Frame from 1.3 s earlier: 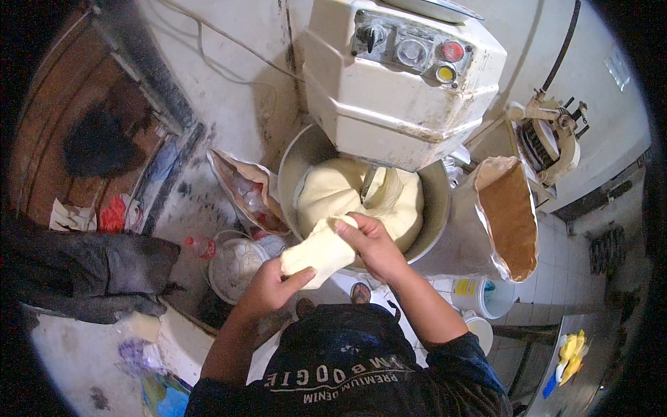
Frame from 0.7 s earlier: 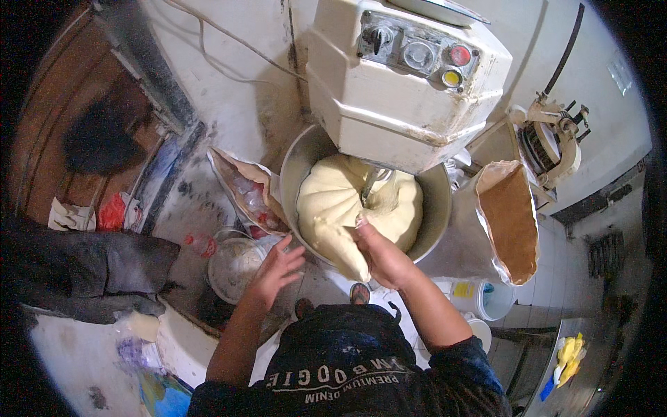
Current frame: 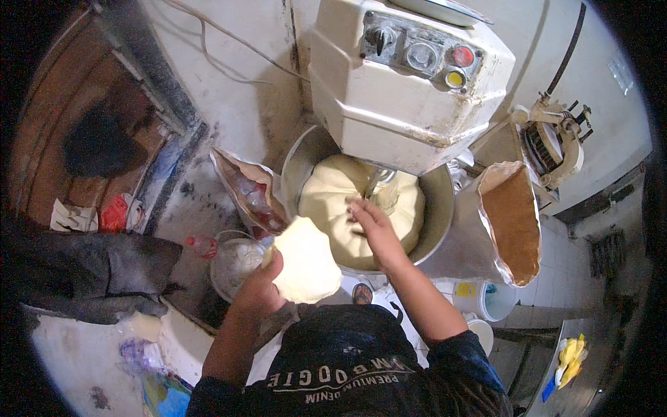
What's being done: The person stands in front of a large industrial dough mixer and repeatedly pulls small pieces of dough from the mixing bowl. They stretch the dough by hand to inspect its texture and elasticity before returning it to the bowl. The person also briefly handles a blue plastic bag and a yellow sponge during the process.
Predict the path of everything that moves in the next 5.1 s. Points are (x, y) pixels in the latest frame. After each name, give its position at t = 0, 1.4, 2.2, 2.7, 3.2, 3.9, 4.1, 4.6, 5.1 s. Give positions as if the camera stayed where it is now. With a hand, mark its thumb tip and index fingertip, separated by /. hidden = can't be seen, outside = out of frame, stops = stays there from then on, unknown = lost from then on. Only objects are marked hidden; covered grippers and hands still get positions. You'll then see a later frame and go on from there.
pale dough piece: (305, 261) (325, 283) (312, 252) (319, 254) (321, 255) (309, 263) (312, 256) (336, 243) (341, 247)
left hand: (276, 248)/(300, 241) (315, 273)/(328, 256) (273, 250)/(298, 232) (270, 253)/(293, 241) (305, 276)/(296, 227) (267, 256)/(309, 231) (274, 254)/(307, 231) (269, 244)/(298, 231) (282, 251)/(308, 241)
right hand: (358, 202)/(345, 203) (312, 234)/(315, 243) (348, 227)/(350, 229) (354, 216)/(338, 223) (333, 253)/(324, 257) (356, 204)/(336, 230) (351, 226)/(318, 241) (385, 210)/(361, 207) (380, 212)/(361, 214)

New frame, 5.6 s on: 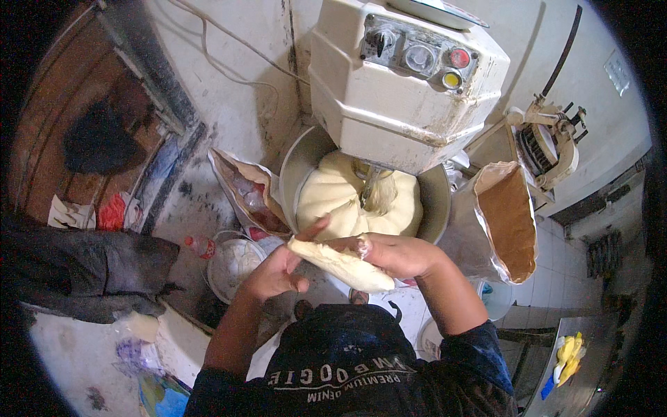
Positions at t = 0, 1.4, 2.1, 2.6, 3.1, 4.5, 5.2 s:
pale dough piece: (342, 266) (331, 242) (326, 228) (336, 228) (342, 216) (316, 255) (339, 279)
left hand: (307, 288)/(320, 225) (295, 256)/(304, 232) (281, 241)/(292, 226) (293, 253)/(300, 230) (318, 261)/(321, 236) (275, 244)/(289, 239) (274, 286)/(275, 272)
right hand: (349, 241)/(335, 263) (376, 210)/(359, 206) (369, 234)/(361, 208) (375, 251)/(373, 196) (360, 234)/(370, 184) (355, 270)/(351, 252) (340, 289)/(335, 272)

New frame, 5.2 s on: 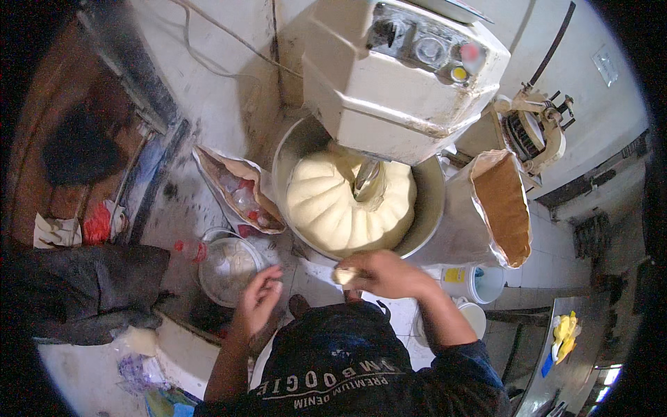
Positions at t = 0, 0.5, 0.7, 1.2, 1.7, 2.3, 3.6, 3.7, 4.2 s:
left hand: (278, 287)/(278, 272) (238, 298)/(239, 292) (247, 299)/(246, 294) (269, 305)/(265, 301) (253, 301)/(252, 296) (254, 307)/(253, 302) (252, 314)/(247, 307) (252, 315)/(247, 308) (257, 322)/(250, 313)
right hand: (350, 286)/(342, 268) (373, 226)/(378, 218) (329, 246)/(334, 230) (370, 240)/(372, 237) (347, 245)/(353, 236) (360, 222)/(363, 220) (342, 229)/(347, 217) (344, 228)/(348, 219) (362, 237)/(368, 221)

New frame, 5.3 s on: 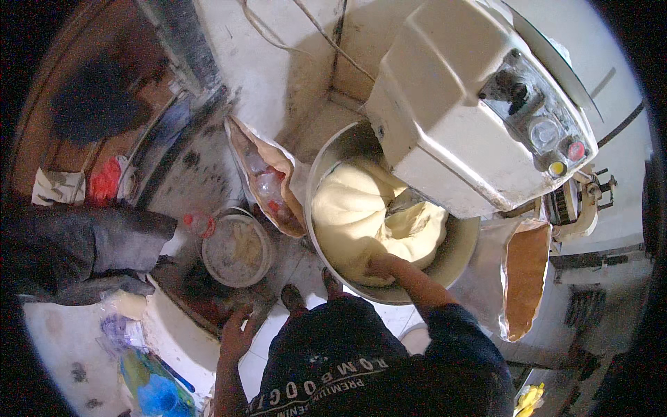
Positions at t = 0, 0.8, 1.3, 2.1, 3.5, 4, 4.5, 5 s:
pale dough piece: hidden hidden (425, 243) (390, 297) (369, 304) (381, 292) (358, 302) (354, 318)
left hand: (253, 318)/(249, 308) (261, 319)/(255, 311) (264, 312)/(260, 301) (287, 313)/(291, 299) (360, 295)/(354, 281) (366, 299)/(369, 283) (362, 314)/(358, 285) (338, 318)/(330, 272)
right hand: (367, 268)/(367, 262) (378, 252)/(383, 247) (420, 255)/(427, 244) (400, 306)/(395, 285) (384, 319)/(385, 303) (395, 308)/(390, 291) (417, 288)/(411, 262) (369, 324)/(361, 312)

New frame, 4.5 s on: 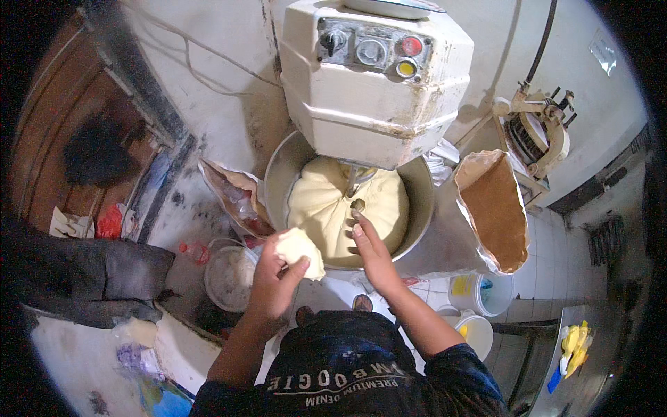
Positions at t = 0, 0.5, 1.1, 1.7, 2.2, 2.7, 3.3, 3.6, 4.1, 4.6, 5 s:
pale dough piece: (300, 251) (306, 271) (316, 241) (326, 248) (331, 245) (294, 246) (320, 261) (338, 259) (315, 255) (323, 260) (328, 254)
left hand: (305, 260)/(297, 237) (290, 272)/(276, 235) (280, 236)/(294, 228) (316, 261)/(311, 246) (297, 255)/(323, 257) (277, 239)/(289, 229) (283, 253)/(291, 248) (286, 259)/(312, 257) (284, 251)/(302, 243) (300, 264)/(308, 257) (273, 251)/(295, 247)
right hand: (356, 232)/(353, 218) (317, 271)/(315, 268) (345, 241)/(333, 241) (328, 229)/(320, 225) (351, 220)/(330, 228) (357, 243)/(353, 249) (347, 234)/(333, 241) (361, 225)/(324, 233) (358, 235)/(350, 231) (341, 230)/(329, 235) (371, 211)/(327, 228)

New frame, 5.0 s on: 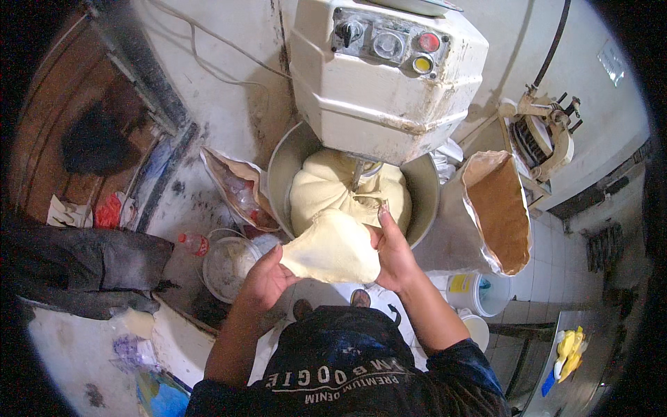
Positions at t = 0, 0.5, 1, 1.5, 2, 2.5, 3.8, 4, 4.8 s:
pale dough piece: (333, 249) (328, 277) (329, 265) (309, 262) (313, 253) (334, 278) (343, 259) (339, 274) (329, 263)
left hand: (276, 245)/(298, 241) (312, 266)/(328, 245) (295, 256)/(312, 246) (273, 268)/(302, 241) (252, 251)/(292, 243) (314, 265)/(322, 255) (279, 256)/(295, 236) (318, 288)/(315, 236) (310, 258)/(319, 241)
right hand: (379, 207)/(333, 223) (353, 233)/(316, 247) (347, 231)/(340, 234) (360, 214)/(347, 210) (352, 226)/(332, 227) (340, 255)/(321, 262) (373, 208)/(337, 230) (348, 237)/(323, 253) (364, 224)/(351, 220)

